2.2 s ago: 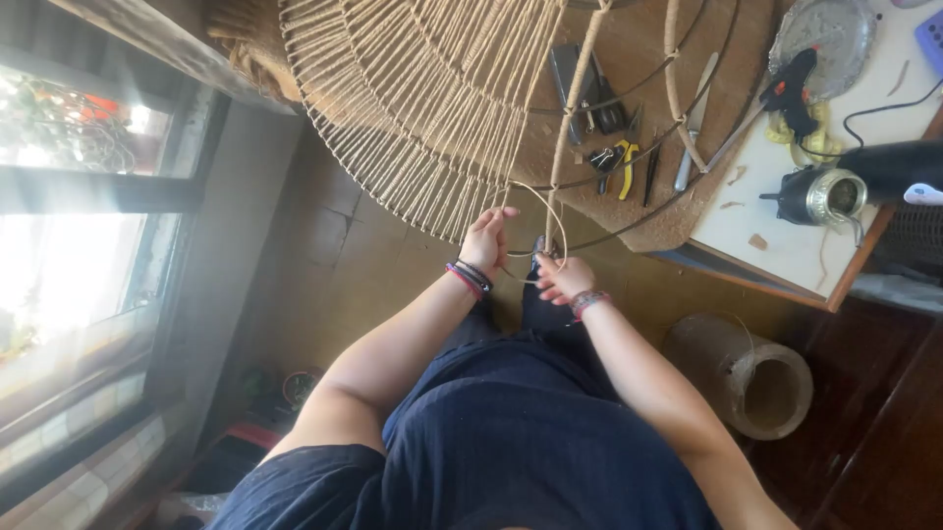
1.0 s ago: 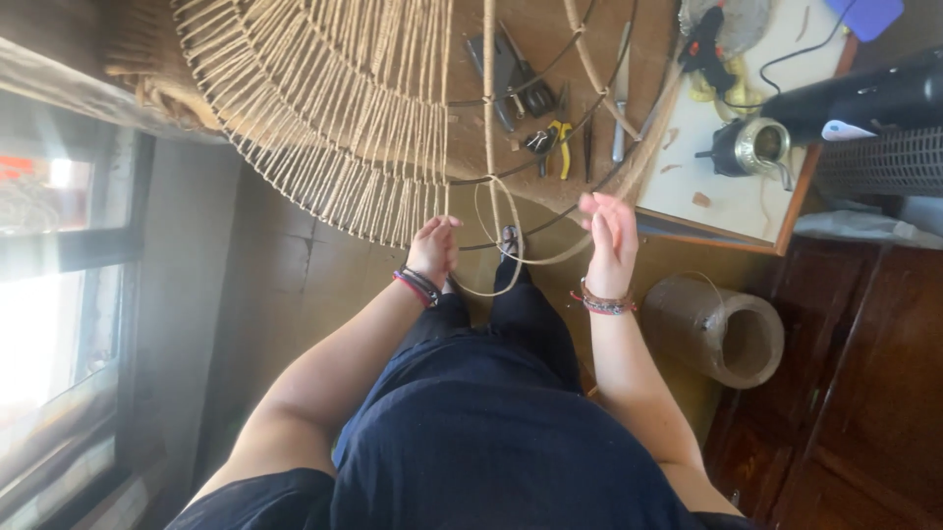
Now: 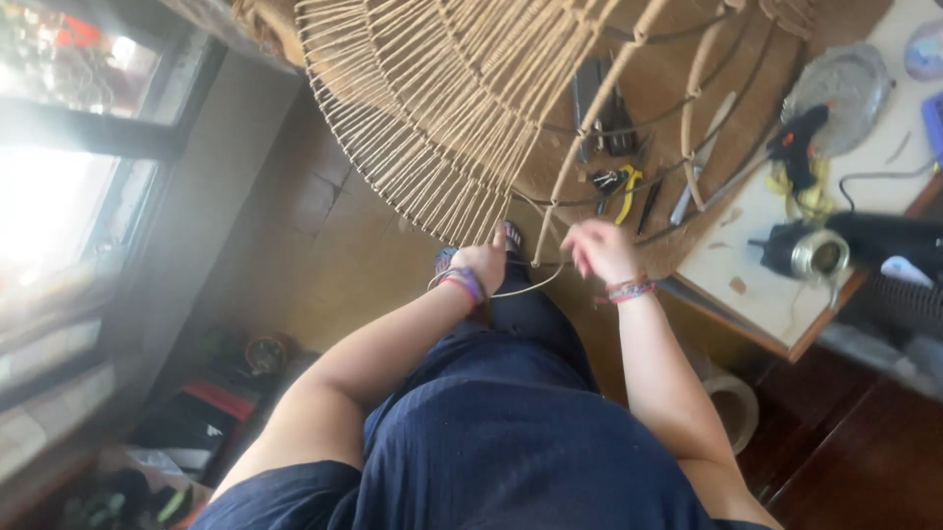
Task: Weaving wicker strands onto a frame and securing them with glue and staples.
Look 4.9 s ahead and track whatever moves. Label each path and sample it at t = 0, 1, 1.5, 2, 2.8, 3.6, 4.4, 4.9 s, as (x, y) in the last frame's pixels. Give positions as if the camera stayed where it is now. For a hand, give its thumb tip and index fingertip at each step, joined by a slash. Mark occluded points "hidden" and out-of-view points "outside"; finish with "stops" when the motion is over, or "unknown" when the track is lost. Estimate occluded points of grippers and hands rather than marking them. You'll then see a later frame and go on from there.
tan wicker strand: (508, 293) (575, 132) (590, 114) (536, 208) (579, 280) (599, 114) (659, 24) (586, 137)
left hand: (491, 262)/(500, 224) (581, 155)/(574, 147) (596, 114)/(581, 114) (521, 234)/(514, 256) (517, 210)/(526, 161) (593, 161)/(590, 141) (675, 2)/(657, 22) (571, 181)/(558, 215)
right hand: (575, 231)/(568, 248) (578, 92)/(587, 89) (608, 143)/(618, 110) (609, 115)/(580, 159) (608, 233)/(593, 227) (597, 54)/(599, 57) (650, 67)/(650, 18) (618, 87)/(619, 64)

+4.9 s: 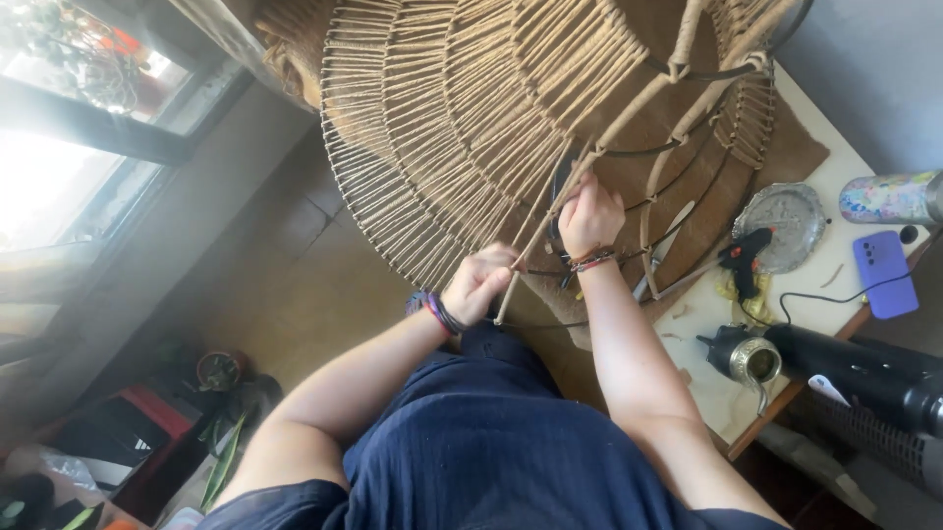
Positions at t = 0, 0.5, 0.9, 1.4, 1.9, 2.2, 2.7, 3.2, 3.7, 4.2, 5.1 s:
tan wicker strand: (530, 233) (454, 395) (452, 422) (454, 392) (424, 337) (523, 240) (458, 340) (445, 397) (485, 348) (487, 269) (487, 303)
left hand: (510, 271)/(498, 296) (472, 272)/(495, 239) (498, 244)/(508, 207) (520, 253)/(517, 204) (502, 263)/(517, 252) (519, 213)/(535, 222) (505, 252)/(515, 261) (491, 265)/(492, 263) (503, 260)/(503, 259) (486, 294)/(489, 280) (499, 251)/(486, 242)
right hand: (575, 187)/(578, 167) (584, 182)/(575, 158) (580, 183)/(568, 161) (517, 231)/(520, 206) (552, 218)/(542, 199) (487, 286)/(480, 282) (577, 190)/(578, 173) (569, 201)/(578, 178) (499, 268)/(488, 265) (486, 253)/(491, 248) (561, 216)/(559, 209)

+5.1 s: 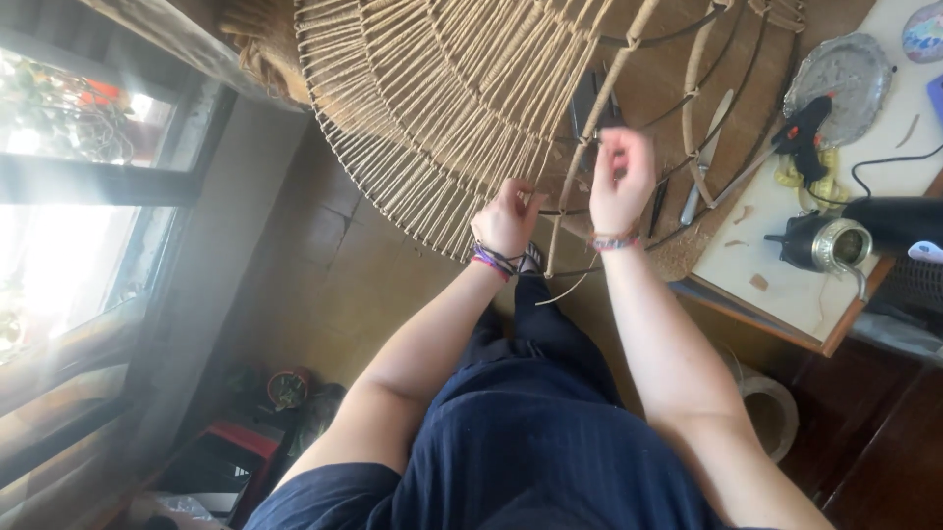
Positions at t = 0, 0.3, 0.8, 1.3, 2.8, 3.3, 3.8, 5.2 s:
tan wicker strand: (542, 258) (559, 278) (524, 245) (540, 287) (542, 296) (501, 352) (493, 359) (510, 294)
left hand: (542, 199)/(526, 193) (534, 213)/(535, 237) (517, 229)/(532, 250) (513, 225)/(528, 245) (532, 208)/(545, 213) (508, 280)/(503, 275) (509, 279)/(512, 274) (501, 288)/(516, 290)
right hand: (608, 138)/(603, 131) (608, 124)/(591, 106) (608, 118)/(589, 98) (602, 115)/(586, 101) (560, 278)/(555, 249) (539, 215)/(563, 193) (540, 218)/(564, 195) (520, 309)/(513, 308)

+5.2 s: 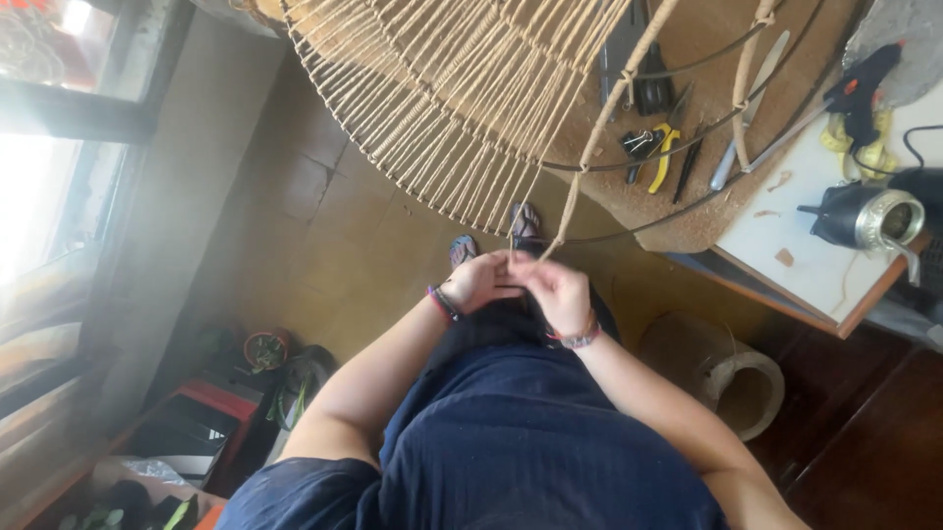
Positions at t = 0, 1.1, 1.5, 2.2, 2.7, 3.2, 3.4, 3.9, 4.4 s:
tan wicker strand: (511, 258) (526, 184) (538, 168) (508, 208) (516, 201) (513, 205) (515, 202) (526, 177) (537, 158)
left hand: (500, 252)/(515, 255) (531, 196)/(516, 207) (539, 160)/(539, 162) (515, 235)/(516, 230) (516, 217)/(520, 214) (512, 221)/(523, 212) (515, 224)/(525, 210) (529, 191)/(522, 184) (543, 165)/(535, 164)
right hand: (524, 275)/(517, 273) (527, 186)/(527, 181) (532, 188)/(522, 183) (563, 164)/(565, 163) (512, 181)/(515, 187) (506, 183)/(509, 186) (507, 185)/(510, 184) (523, 142)/(529, 138) (579, 152)/(571, 148)

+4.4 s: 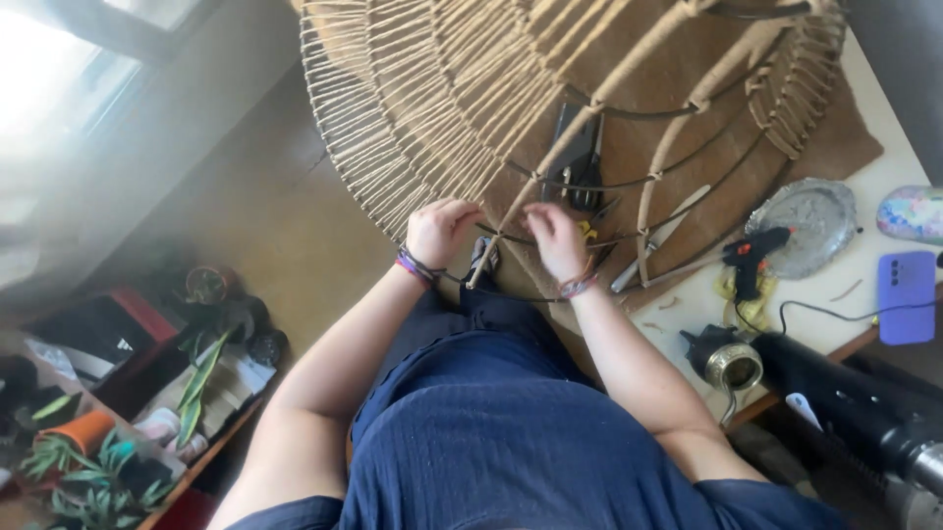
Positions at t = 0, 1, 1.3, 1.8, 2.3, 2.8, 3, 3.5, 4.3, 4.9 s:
tan wicker strand: (480, 211) (478, 203) (475, 208) (473, 211) (471, 217) (474, 218) (473, 219) (478, 221) (494, 217) (515, 194)
black binder clip: (565, 227) (565, 227) (558, 237) (506, 260) (472, 244) (479, 240) (479, 236) (480, 236) (496, 221) (496, 221)
yellow and black pliers: (586, 230) (586, 230) (586, 230) (586, 230) (586, 230) (586, 230) (586, 230) (586, 230) (586, 230) (604, 255)
left hand: (483, 219)/(478, 216) (509, 198)/(499, 193) (505, 201)/(498, 196) (505, 205)/(499, 197) (505, 206)/(494, 198) (496, 201)/(491, 205) (496, 202)/(490, 206) (507, 215)/(502, 206) (523, 216)/(513, 211) (517, 195)/(517, 189)
right hand: (527, 219)/(523, 213) (537, 246)/(533, 239) (561, 237)/(574, 236) (512, 266)/(517, 266) (462, 251)/(476, 250) (469, 249)/(477, 248) (471, 247)/(480, 245) (467, 241)/(484, 232) (550, 267)/(576, 264) (580, 276)/(585, 280)

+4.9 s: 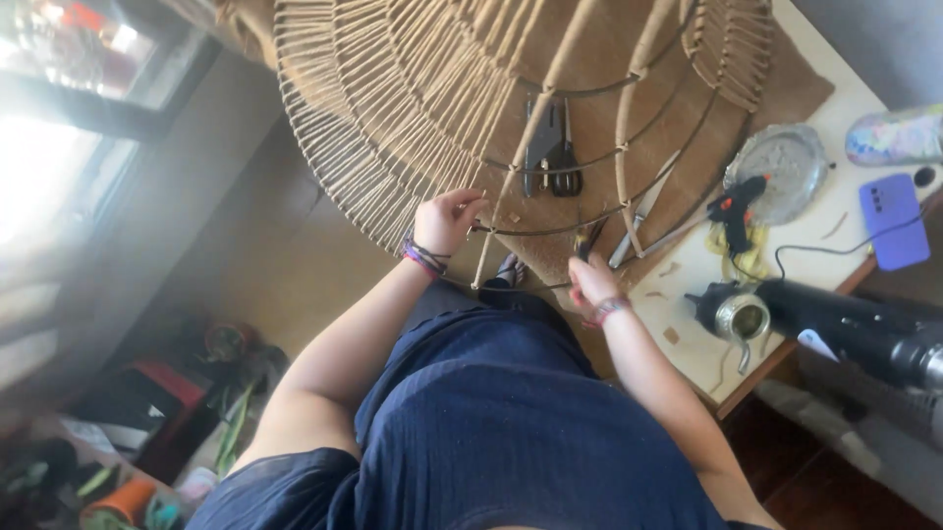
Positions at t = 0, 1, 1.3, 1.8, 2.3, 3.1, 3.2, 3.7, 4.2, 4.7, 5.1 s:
yellow and black pliers: (585, 243) (545, 251) (532, 249) (531, 242) (520, 224) (519, 222) (520, 220) stops
right hand: (568, 267)/(575, 270) (546, 283)/(540, 266) (534, 283)/(530, 266) (546, 270)/(544, 236) (549, 248)/(540, 213) (549, 236)/(548, 220) stops

